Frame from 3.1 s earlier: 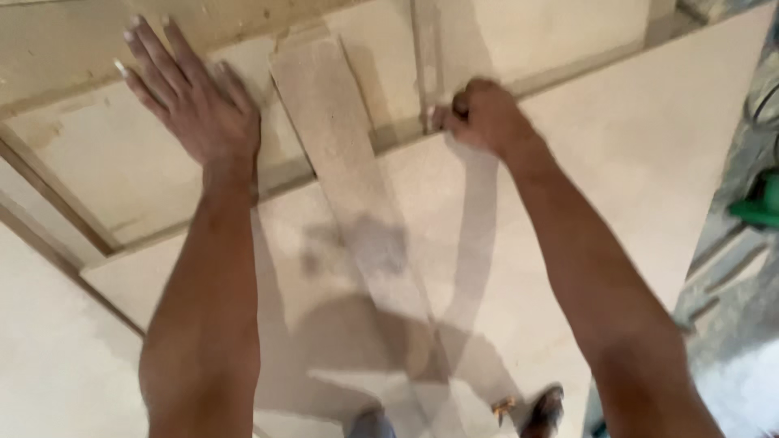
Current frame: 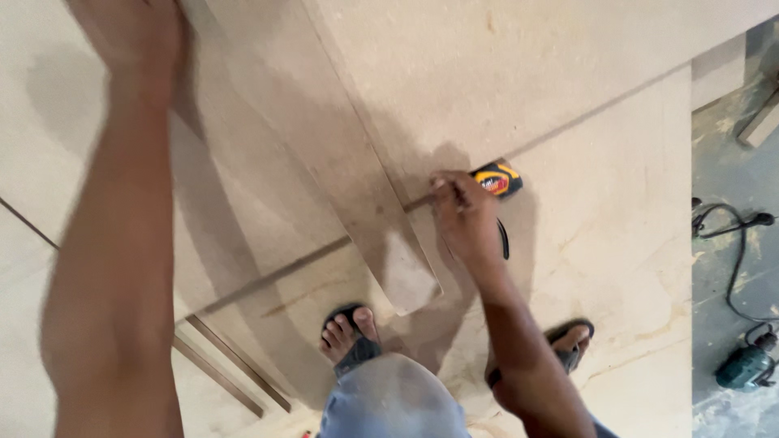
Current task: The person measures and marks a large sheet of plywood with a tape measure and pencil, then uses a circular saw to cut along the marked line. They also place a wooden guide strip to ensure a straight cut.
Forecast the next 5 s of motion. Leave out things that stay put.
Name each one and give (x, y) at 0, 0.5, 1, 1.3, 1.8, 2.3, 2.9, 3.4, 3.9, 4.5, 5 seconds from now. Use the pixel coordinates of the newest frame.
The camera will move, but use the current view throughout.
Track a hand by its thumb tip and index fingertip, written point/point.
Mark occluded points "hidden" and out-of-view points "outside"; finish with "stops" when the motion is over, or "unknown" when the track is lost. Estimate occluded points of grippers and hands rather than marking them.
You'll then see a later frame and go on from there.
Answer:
long wooden guide strip: hidden (310, 105) (311, 105) (310, 101) (291, 69) (403, 21) hidden hidden hidden hidden outside
yellow and black tape measure: (495, 181) (495, 181) (495, 181) (495, 181) (488, 160) (615, 233) stops
right hand: (438, 177)/(433, 173) (406, 208)/(407, 192) (400, 203)/(401, 187) (399, 200)/(400, 186) (468, 174)/(484, 147) (635, 154)/(655, 149) outside/(738, 11) outside outside unknown

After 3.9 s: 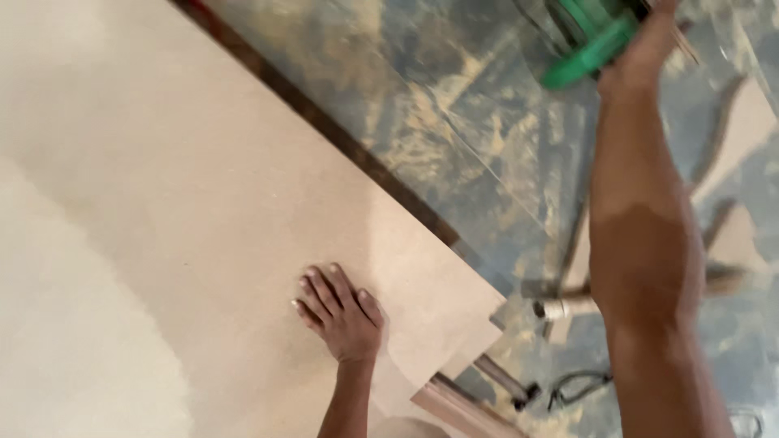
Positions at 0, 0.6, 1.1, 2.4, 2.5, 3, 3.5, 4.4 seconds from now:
green circular saw with wooden base plate: (596, 34) outside outside outside stops
left hand: (360, 284)/(330, 260) (327, 278)/(297, 247) outside outside outside outside outside outside
right hand: outside outside/(731, 437) (353, 417)/(353, 385) outside/(20, 410) outside/(4, 403) outside/(1, 437) outside outside

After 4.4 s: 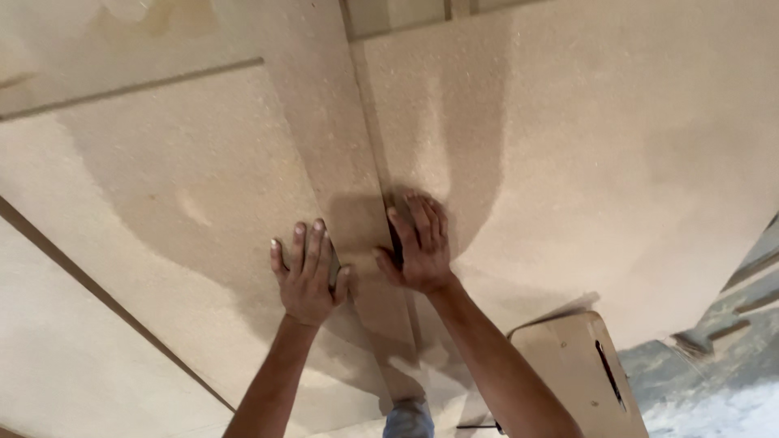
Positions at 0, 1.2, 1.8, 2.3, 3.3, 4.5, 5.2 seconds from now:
long wooden guide strip: (351, 195) (400, 340) (401, 334) (393, 333) (382, 327) (383, 302) (381, 294)
green circular saw with wooden base plate: (578, 377) (578, 377) (581, 315) (535, 379) outside outside outside
left hand: (346, 263)/(327, 231) (393, 278)/(384, 249) (395, 288)/(389, 262) (391, 284)/(385, 259) (394, 299)/(392, 277) stops
right hand: (375, 247)/(390, 207) (477, 365)/(463, 354) (593, 305)/(576, 289) (573, 333)/(558, 325) (461, 413)/(468, 402) (457, 400)/(458, 394) (460, 380)/(464, 375)

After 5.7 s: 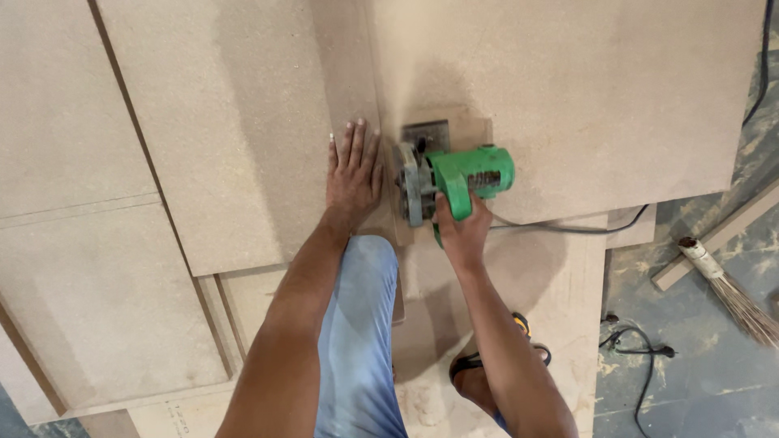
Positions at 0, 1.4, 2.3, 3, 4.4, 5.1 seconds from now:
long wooden guide strip: (351, 103) (344, 50) (343, 52) (343, 8) outside outside
green circular saw with wooden base plate: (448, 180) (445, 94) outside outside outside outside
left hand: (381, 166)/(376, 132) (364, 57)/(357, 15) (361, 41)/outside outside outside outside
right hand: (441, 195)/(442, 203) (432, 102)/(432, 113) outside outside outside outside

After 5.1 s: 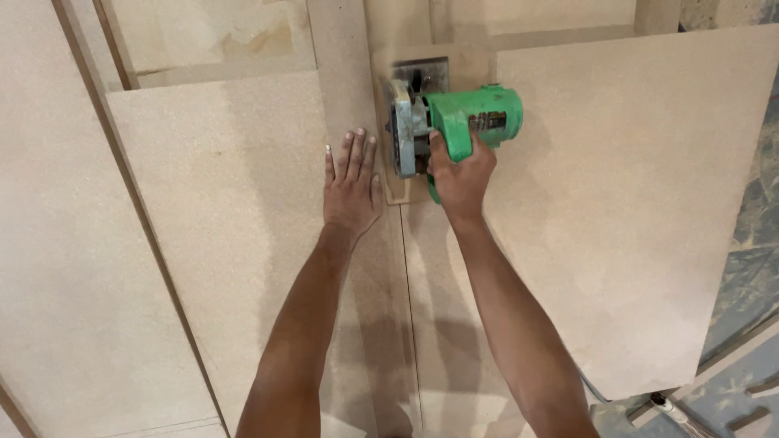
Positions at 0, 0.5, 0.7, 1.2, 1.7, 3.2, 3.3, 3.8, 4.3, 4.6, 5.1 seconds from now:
long wooden guide strip: (368, 231) (367, 225) (367, 226) (367, 216) (362, 209) (361, 228) (366, 228) (354, 208) (362, 258) (381, 310) (381, 310)
green circular saw with wooden base plate: (447, 122) (448, 91) (448, 82) (443, 45) (436, 6) (591, 152) (596, 159) (567, 166) stops
left hand: (377, 177)/(372, 138) (376, 173)/(372, 134) (376, 173)/(371, 133) (375, 169)/(370, 131) (371, 173)/(364, 136) (374, 166)/(367, 127) (376, 166)/(369, 127) (370, 146)/(366, 107) (383, 278)/(374, 245) (401, 365)/(404, 343) outside
right hand: (435, 133)/(436, 141) (434, 92)/(436, 106) (433, 84)/(435, 96) (429, 46)/(429, 60) outside/(428, 1) (602, 222)/(590, 205) (597, 229)/(572, 214) (478, 286)/(498, 263) (475, 306)/(496, 280) (443, 387)/(449, 361) outside

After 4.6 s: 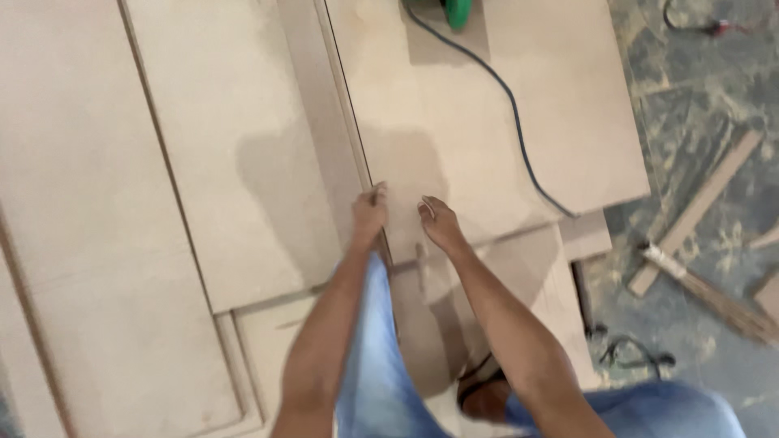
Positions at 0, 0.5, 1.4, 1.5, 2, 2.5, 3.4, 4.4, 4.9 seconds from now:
green circular saw with wooden base plate: (454, 12) (454, 12) (454, 12) (454, 12) (454, 12) (454, 12) (519, 159) (678, 377) (645, 348)
left hand: (380, 192)/(381, 186) (461, 295)/(472, 279) (464, 297)/(474, 290) (479, 310)/(484, 294) (454, 302)/(456, 288) (444, 223)/(424, 198) (439, 205)/(404, 164) (395, 232)/(382, 223) (441, 258)/(433, 242)
right hand: (420, 205)/(424, 194) (483, 283)/(463, 272) (479, 292)/(466, 275) (480, 286)/(463, 272) (486, 263)/(461, 257) (465, 182)/(459, 180) (570, 189)/(562, 181) (721, 402)/(706, 378) (540, 283)/(558, 266)

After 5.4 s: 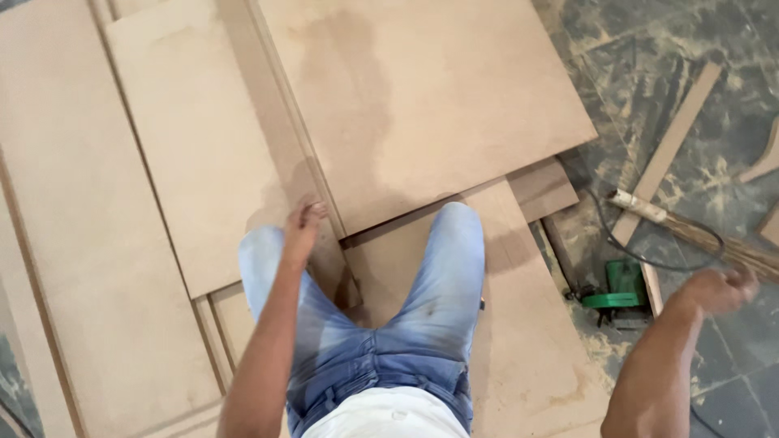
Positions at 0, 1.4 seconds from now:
long wooden guide strip: (270, 116) (244, 110)
right hand: (731, 261)/(734, 250) (332, 221)/(323, 201)

